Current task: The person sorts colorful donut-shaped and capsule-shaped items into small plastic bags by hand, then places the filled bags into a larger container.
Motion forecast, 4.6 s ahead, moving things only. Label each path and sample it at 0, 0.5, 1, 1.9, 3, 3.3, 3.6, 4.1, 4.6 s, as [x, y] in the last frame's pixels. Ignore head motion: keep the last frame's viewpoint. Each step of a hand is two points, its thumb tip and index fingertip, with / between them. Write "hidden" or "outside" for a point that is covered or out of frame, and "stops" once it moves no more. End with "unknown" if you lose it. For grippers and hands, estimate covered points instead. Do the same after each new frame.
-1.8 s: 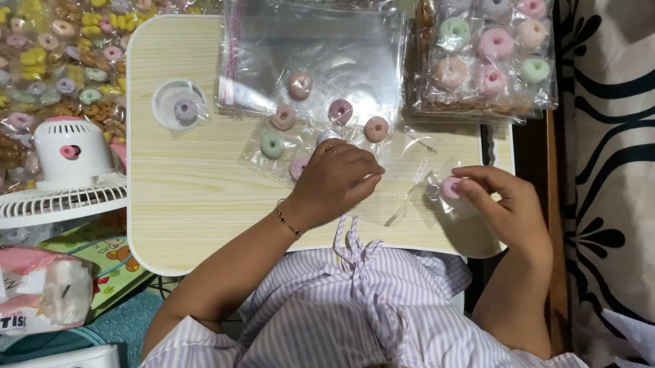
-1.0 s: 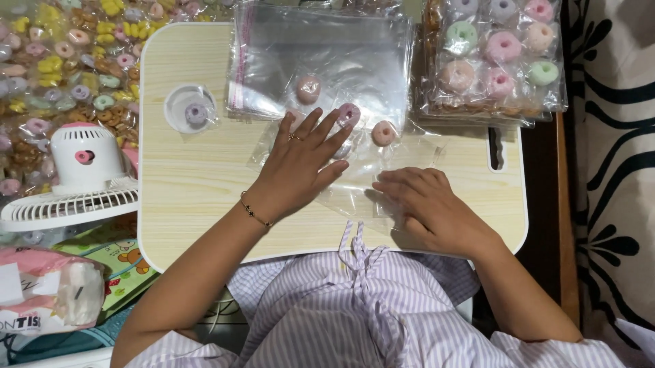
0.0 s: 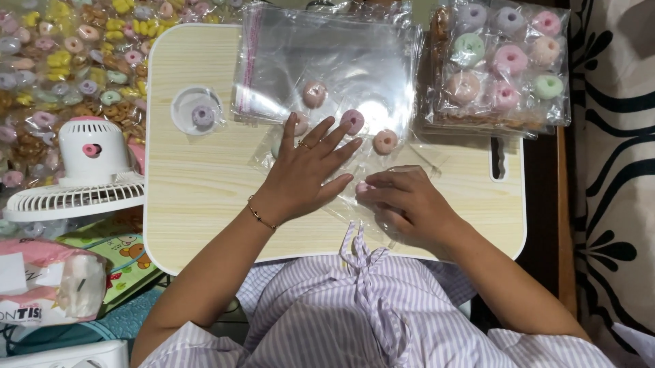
wrapped pink donut: [363, 189] [366, 174] [367, 159] [368, 159] [366, 154] [367, 153] [367, 154] [361, 162] [361, 159]
left hand: [354, 178]/[361, 143] [356, 188]/[361, 147] [356, 188]/[363, 147] [344, 169]/[353, 141] [357, 184]/[365, 154] stops
right hand: [373, 207]/[359, 196] [379, 191]/[370, 182] [379, 189]/[374, 170] [370, 197]/[366, 166] [377, 191]/[374, 169] [376, 190]/[373, 166] [371, 196]/[369, 163] [362, 209]/[358, 173] [367, 205]/[366, 172]

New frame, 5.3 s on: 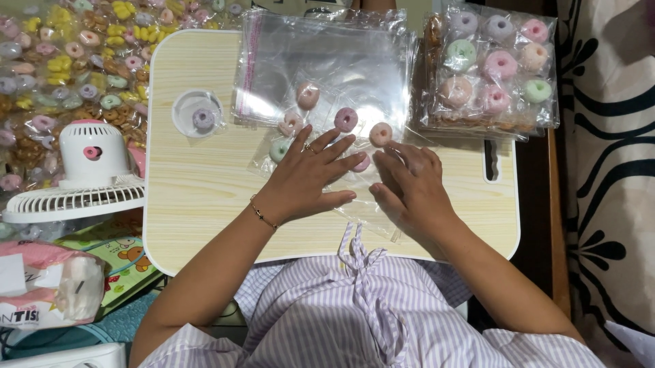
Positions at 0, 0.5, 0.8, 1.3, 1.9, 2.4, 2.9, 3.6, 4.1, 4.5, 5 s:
wrapped lavender donut: [203, 119] [203, 119] [203, 119] [203, 119] [203, 119] [203, 119] [206, 119] [207, 108] [361, 140] [368, 158] [368, 159]
left hand: [356, 199]/[363, 157] [356, 195]/[362, 158] [356, 195]/[362, 158] [355, 195]/[361, 158] [353, 195]/[361, 158] [341, 164]/[347, 127] [224, 131]/[201, 105] [210, 117]/[200, 102] [352, 137]/[372, 122] [352, 151]/[373, 134] [370, 162]/[370, 153]
right hand: [374, 188]/[378, 155] [419, 155]/[413, 149] [435, 149]/[427, 147] [440, 147]/[432, 146] [440, 147]/[431, 147] [442, 147]/[432, 146] [440, 146]/[429, 146] [437, 147]/[428, 146] [394, 151]/[407, 109] [370, 170]/[372, 163] [374, 165]/[373, 160]

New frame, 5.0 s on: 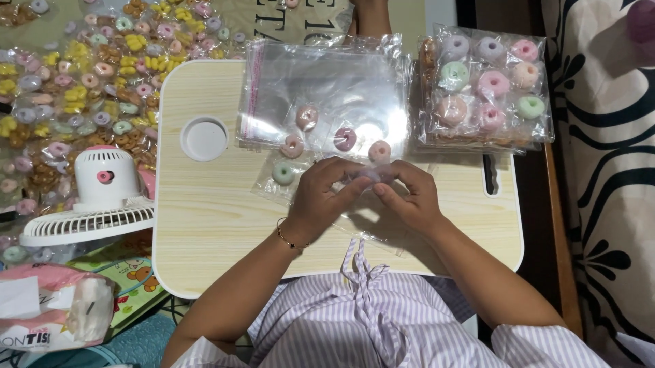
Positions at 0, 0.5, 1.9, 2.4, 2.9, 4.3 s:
left hand: [369, 179]/[369, 171] [372, 186]/[369, 176] [373, 185]/[364, 173] [372, 187]/[368, 175] [352, 173]/[362, 165] [371, 183]/[365, 176]
right hand: [374, 182]/[372, 177] [372, 180]/[374, 182] [376, 178]/[374, 176] [379, 178]/[376, 174] [379, 173]/[374, 171] [388, 178]/[384, 162]

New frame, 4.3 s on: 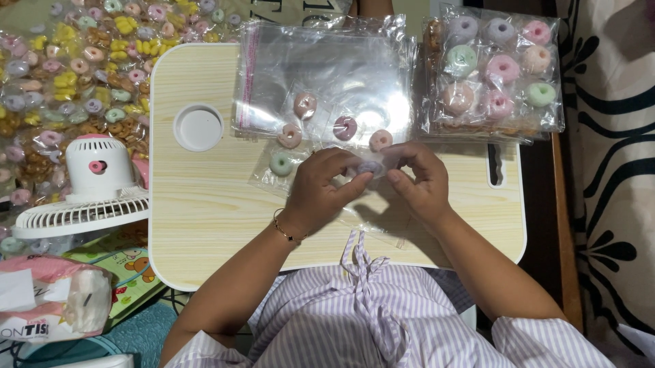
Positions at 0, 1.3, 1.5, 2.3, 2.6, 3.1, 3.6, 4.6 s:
wrapped lavender donut: [368, 168] [375, 167] [375, 168] [374, 168] [372, 170] [374, 176] [370, 173] [450, 189]
left hand: [372, 175]/[366, 167] [375, 178]/[364, 170] [375, 177]/[363, 170] [374, 178]/[362, 171] [373, 177]/[361, 175] [376, 182]/[369, 175] [372, 181]/[362, 175] [391, 209]/[400, 188]
right hand: [390, 169]/[385, 152] [378, 174]/[385, 171] [378, 174]/[385, 170] [378, 173]/[386, 171] [376, 178]/[378, 167] [376, 181]/[380, 175] [372, 185]/[374, 170] [477, 190]/[469, 184]

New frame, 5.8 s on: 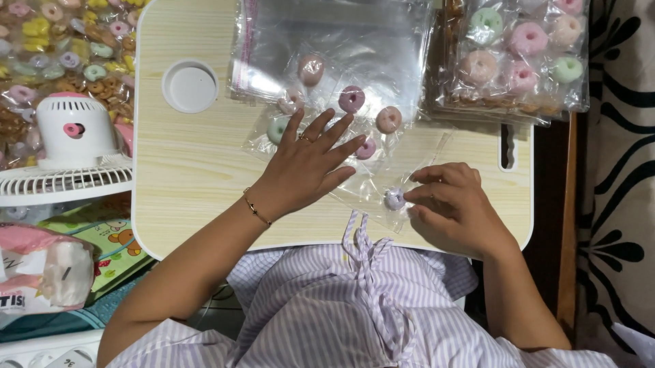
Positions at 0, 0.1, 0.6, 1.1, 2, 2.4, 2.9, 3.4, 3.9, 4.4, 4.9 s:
wrapped lavender donut: [395, 198] [388, 202] [380, 199] [373, 189] [365, 180] [361, 179] [353, 181] [349, 176] [348, 180] [315, 168] [315, 168]
left hand: [353, 171]/[361, 141] [353, 171]/[362, 140] [352, 170]/[362, 141] [352, 171]/[361, 142] [353, 172]/[361, 141] [355, 174]/[363, 141] [356, 175]/[365, 139] [359, 181]/[370, 147] [358, 183]/[371, 148] [358, 183]/[371, 149] [359, 185]/[377, 149]
right hand: [412, 210]/[408, 199] [411, 211]/[400, 201] [408, 212]/[390, 200] [381, 204]/[389, 188] [377, 204]/[368, 185] [379, 201]/[371, 183] [376, 205]/[361, 185] [377, 203]/[370, 186] [372, 209]/[362, 189] [443, 151]/[435, 146] [441, 142]/[444, 129]

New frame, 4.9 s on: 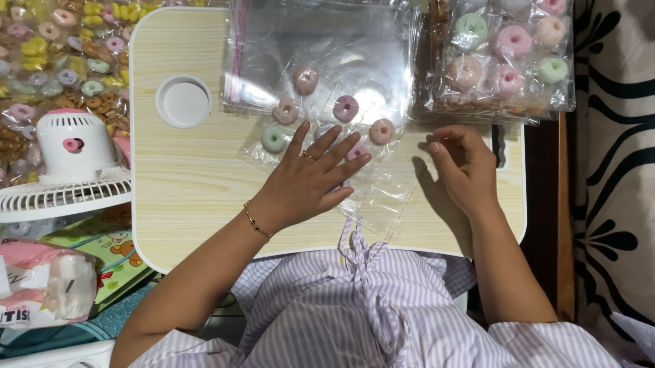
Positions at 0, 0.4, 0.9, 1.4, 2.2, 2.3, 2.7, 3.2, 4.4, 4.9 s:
wrapped pink donut: [358, 154] [354, 158] [349, 160] [340, 163] stops
left hand: [352, 190]/[368, 155] [344, 187]/[366, 167] [324, 179]/[334, 172] [303, 239]/[310, 229] [319, 222]/[320, 196] stops
right hand: [431, 146]/[433, 133] [431, 149]/[434, 139] [423, 201]/[415, 175] [414, 198]/[399, 182] [375, 189]/[368, 161] [363, 196]/[355, 178] [362, 197]/[360, 178] [366, 185]/[365, 171] [397, 158]/[393, 152] [396, 158]/[392, 152]

